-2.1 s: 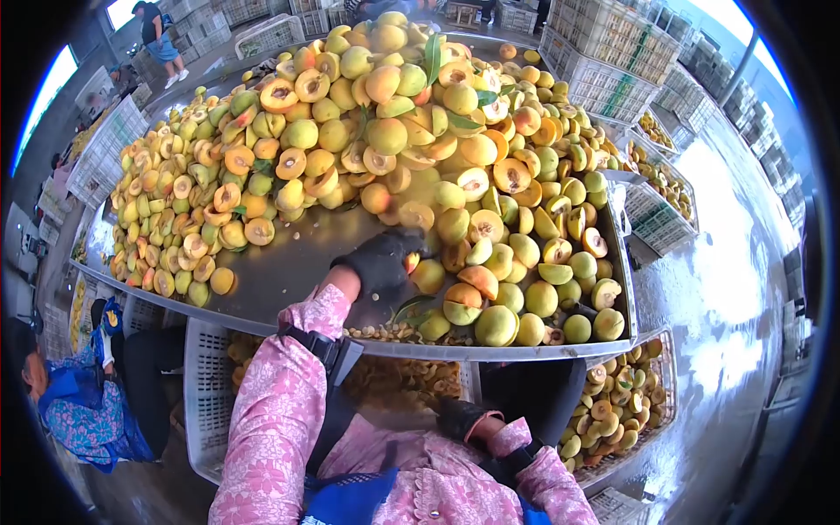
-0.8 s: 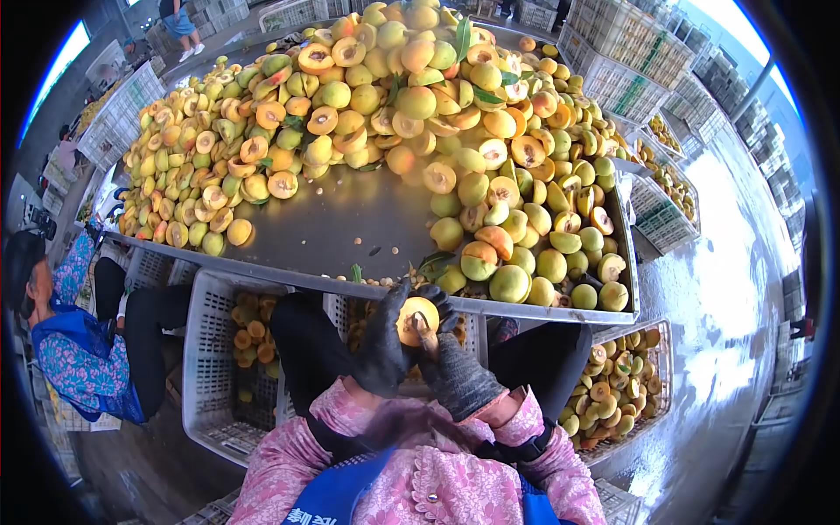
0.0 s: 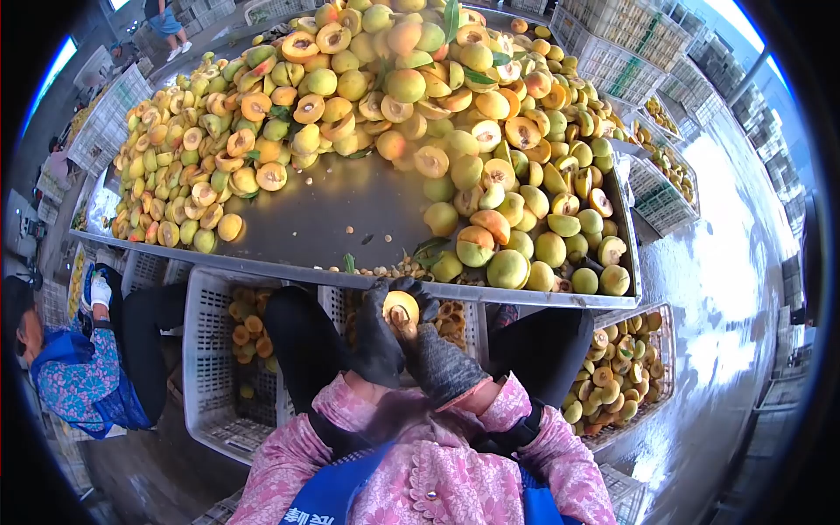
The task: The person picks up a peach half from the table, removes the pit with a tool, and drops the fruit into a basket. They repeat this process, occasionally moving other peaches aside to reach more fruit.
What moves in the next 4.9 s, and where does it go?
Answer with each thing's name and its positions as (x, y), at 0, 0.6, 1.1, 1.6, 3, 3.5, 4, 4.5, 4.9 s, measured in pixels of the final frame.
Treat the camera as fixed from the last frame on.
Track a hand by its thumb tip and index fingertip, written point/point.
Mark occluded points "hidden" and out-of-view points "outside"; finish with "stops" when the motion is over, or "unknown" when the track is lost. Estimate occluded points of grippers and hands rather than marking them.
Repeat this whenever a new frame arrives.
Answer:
wooden-handled pitting tool: (406, 328) (402, 334) (403, 353) (412, 365) (448, 341) (437, 355) (431, 357) (424, 351) (427, 333)
yellow peach half: (400, 310) (399, 316) (402, 329) (381, 325) hidden hidden hidden hidden hidden
yellow-green peach half: (441, 219) (441, 219) (441, 219) (441, 219) (382, 264) (399, 337) (403, 330) (394, 334) (389, 330)
left hand: (379, 290)/(408, 285) (392, 304)/(398, 294) (387, 301)/(418, 309) (389, 327)/(388, 308) (378, 239)/(404, 238) (405, 327)/(419, 314) (420, 337)/(424, 317) (407, 332)/(406, 313) (394, 339)/(394, 313)
right hand: (408, 345)/(407, 335) (400, 356)/(399, 340) (407, 370)/(395, 361) (414, 379)/(402, 372) (448, 370)/(435, 353) (440, 376)/(424, 362) (435, 373)/(415, 369) (423, 370)/(415, 367) (410, 355)/(413, 345)

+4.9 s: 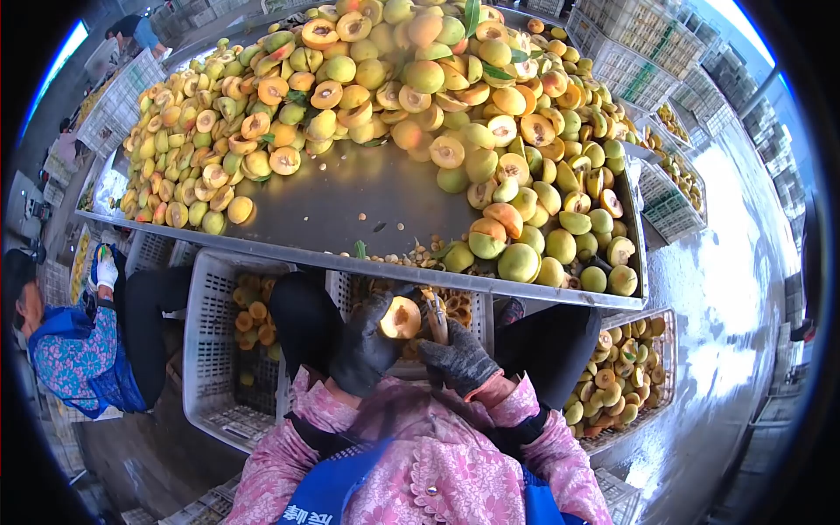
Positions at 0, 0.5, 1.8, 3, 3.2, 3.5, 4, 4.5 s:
wooden-handled pitting tool: (437, 322) (434, 320) (430, 340) (426, 339) (424, 337) (423, 335) (410, 327) (401, 332)
yellow-green peach half: (399, 318) (406, 334) hidden (393, 321) stops
left hand: (404, 327)/(405, 300) (401, 326)/(411, 301) (412, 332)/(422, 311) (403, 327)/(402, 297) (411, 330)/(411, 300) (412, 332)/(411, 305) (406, 315)/(404, 294) (390, 307)/(402, 296)
right hand: (420, 343)/(423, 334) (412, 335)/(417, 332) (435, 343)/(421, 348) (424, 361)/(423, 345) (423, 363)/(423, 345) (420, 361)/(421, 338) (405, 352)/(408, 325) (387, 368)/(402, 337)

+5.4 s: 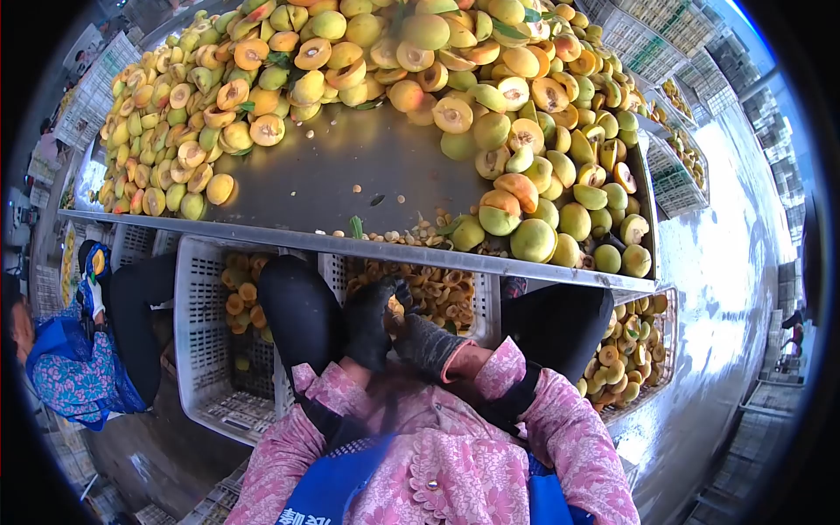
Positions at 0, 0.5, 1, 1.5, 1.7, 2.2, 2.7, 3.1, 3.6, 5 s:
yellow-green peach half: (394, 307) (398, 311) (400, 311) (401, 312) (402, 307) (406, 301) stops
left hand: (397, 300)/(400, 286) (401, 305)/(406, 292) (408, 311)/(411, 292) (403, 294)/(408, 289) (402, 292)/(411, 289) (405, 292)/(411, 279) (401, 274)/(399, 272) (406, 284)/(407, 280) (412, 291)/(410, 276) (405, 284)/(407, 276)
right hand: (389, 349)/(392, 336) (391, 348)/(396, 344) (392, 358)/(389, 342) (395, 348)/(394, 343) (411, 359)/(408, 351) (409, 344)/(403, 333) (409, 334)/(404, 323) (413, 347)/(409, 341) (419, 347)/(418, 338) (406, 348)/(400, 345)

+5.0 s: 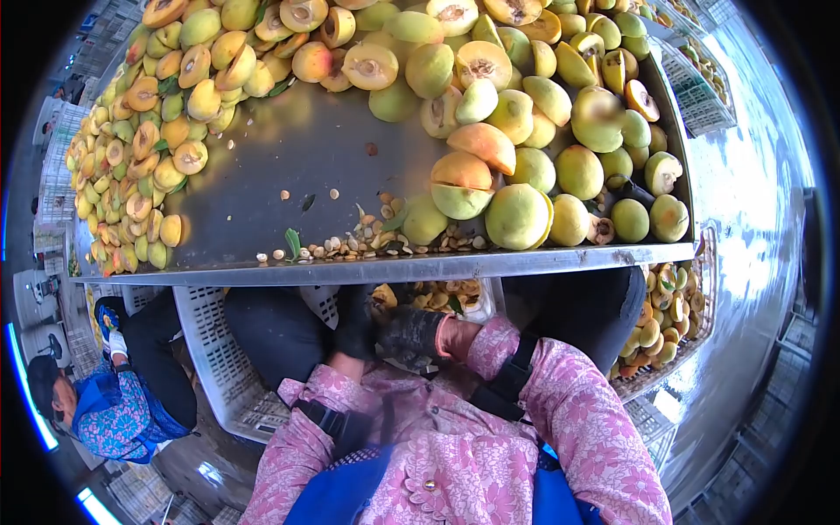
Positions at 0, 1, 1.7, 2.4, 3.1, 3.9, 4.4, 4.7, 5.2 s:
wooden-handled pitting tool: hidden hidden (434, 278) (453, 289) (437, 353) (401, 329) (390, 333) (375, 354) (421, 318)
yellow-green peach half: (383, 297) (364, 290) (245, 374) hidden hidden hidden hidden hidden hidden
blushed yellow peach half: (312, 60) (312, 60) (312, 60) (305, 127) (305, 239) (378, 320) (377, 318) (374, 312) (250, 331)
left hand: (375, 284)/(377, 272) (357, 273)/(365, 254) (234, 354)/(242, 333) (304, 81)/(292, 50) (246, 259)/(299, 205) (326, 336)/(374, 299) (339, 312)/(378, 304) (331, 308)/(373, 302) (227, 347)/(210, 321)
right hand: (391, 353)/(385, 349) (403, 314)/(384, 290) (436, 326)/(426, 312) (455, 347)/(453, 328) (439, 393)/(428, 372) (393, 362)/(382, 323) (399, 368)/(386, 347) (387, 394)/(363, 379) (430, 357)/(417, 345)

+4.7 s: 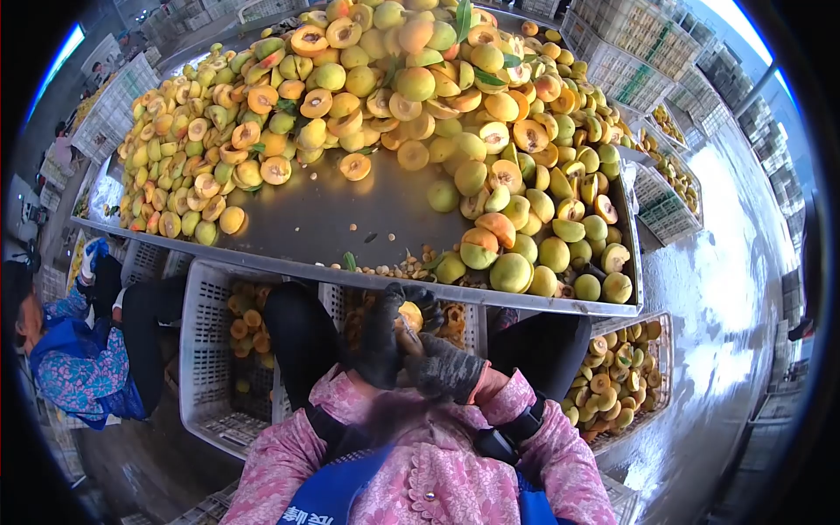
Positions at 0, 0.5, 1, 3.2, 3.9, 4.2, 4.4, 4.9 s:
wooden-handled pitting tool: (409, 340) (434, 337) hidden (398, 354) (424, 349) (434, 346) (442, 344) (469, 337)
blushed yellow peach half: (408, 318) (314, 305) hidden hidden hidden hidden hidden hidden
small orange peach half: (354, 167) (354, 167) (354, 167) (402, 324) hidden hidden hidden hidden
large orange-red peach half: (496, 228) (496, 228) (496, 228) (496, 228) (496, 228) (502, 229) (505, 229) (425, 218)
left hand: (393, 296)/(420, 300) (324, 291)/(312, 273) (330, 163)/(318, 161) (387, 303)/(409, 304) (299, 255)/(292, 240) (512, 235)/(519, 211) (509, 239)/(510, 217) (410, 212)/(429, 202)
right hand: (412, 372)/(395, 360) (435, 368)/(426, 358) (437, 373)/(433, 357) (417, 364)/(396, 358) (432, 379)/(431, 369) (442, 377)/(447, 362) (445, 382)/(452, 373) (463, 383)/(458, 370)

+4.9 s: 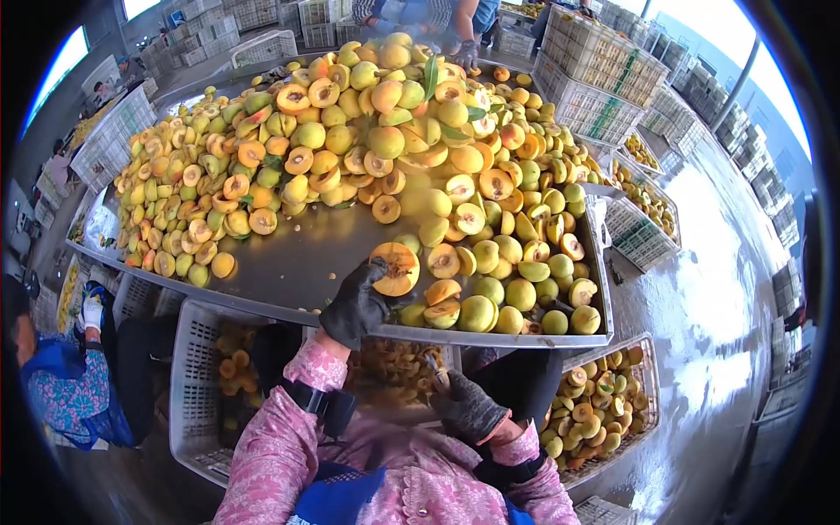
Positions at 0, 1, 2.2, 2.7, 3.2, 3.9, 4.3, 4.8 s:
wooden-handled pitting tool: (437, 373) (392, 356) (383, 365) (383, 378) (386, 382) (398, 384) (409, 384) (446, 379)
large orange-red peach half: (394, 268) (382, 359) (368, 358) (374, 364) (379, 368) (357, 366) hidden hidden
left hand: (378, 263)/(395, 253) (390, 363)/(390, 339) (365, 360)/(377, 343) (375, 367)/(367, 339) (371, 358)/(378, 348) (346, 358)/(346, 343) (267, 309)/(255, 291) (444, 281)/(450, 277)
right hand: (434, 414)/(429, 403) (393, 373)/(389, 354) (390, 395)/(373, 362) (393, 418)/(372, 406) (393, 394)/(380, 397) (402, 402)/(389, 394) (407, 407)/(402, 401) (438, 405)/(430, 388)

